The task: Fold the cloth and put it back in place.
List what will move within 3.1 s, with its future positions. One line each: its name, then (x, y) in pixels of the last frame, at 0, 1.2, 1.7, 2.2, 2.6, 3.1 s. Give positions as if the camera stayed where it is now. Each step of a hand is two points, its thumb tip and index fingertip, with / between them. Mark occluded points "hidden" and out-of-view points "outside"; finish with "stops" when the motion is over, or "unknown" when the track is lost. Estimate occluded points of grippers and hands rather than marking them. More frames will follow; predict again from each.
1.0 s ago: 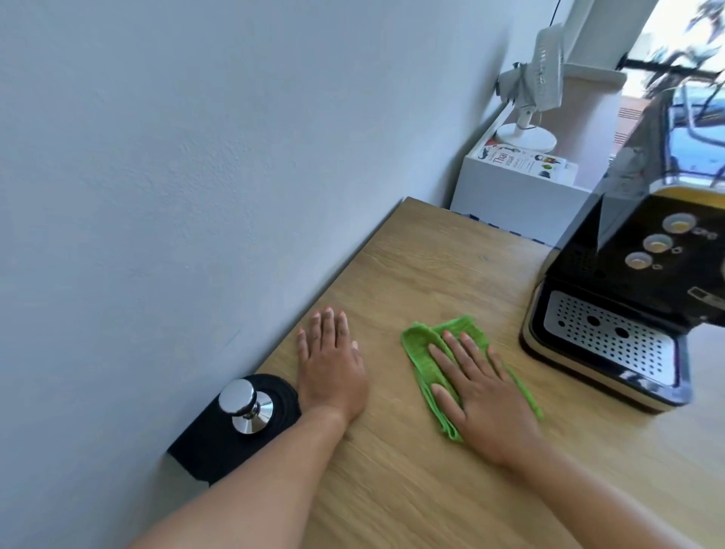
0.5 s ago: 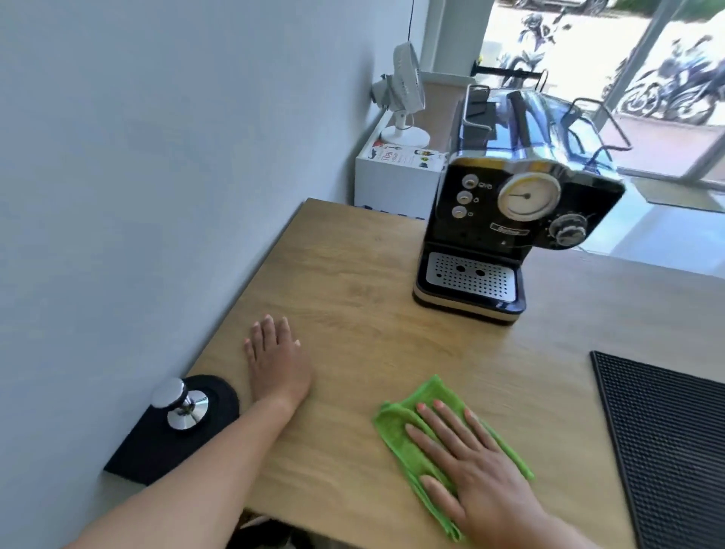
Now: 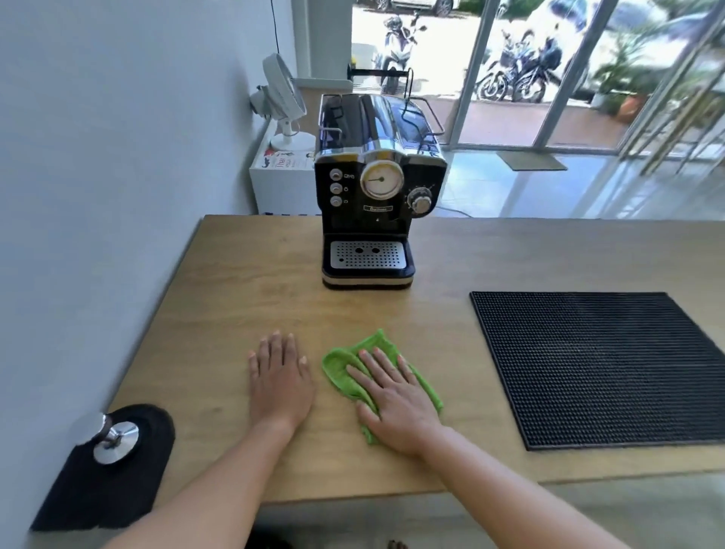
green cloth: (377, 383) (593, 448) (656, 429) (560, 398) (553, 394) (554, 397)
left hand: (301, 356)/(286, 333) (592, 397)/(597, 391) (631, 413)/(624, 381) (520, 347)/(522, 360) (514, 345)/(510, 337) (500, 338)/(503, 336)
right hand: (357, 402)/(348, 363) (605, 362)/(554, 406) (680, 393)/(669, 400) (572, 344)/(577, 349) (573, 342)/(573, 334) (562, 344)/(553, 335)

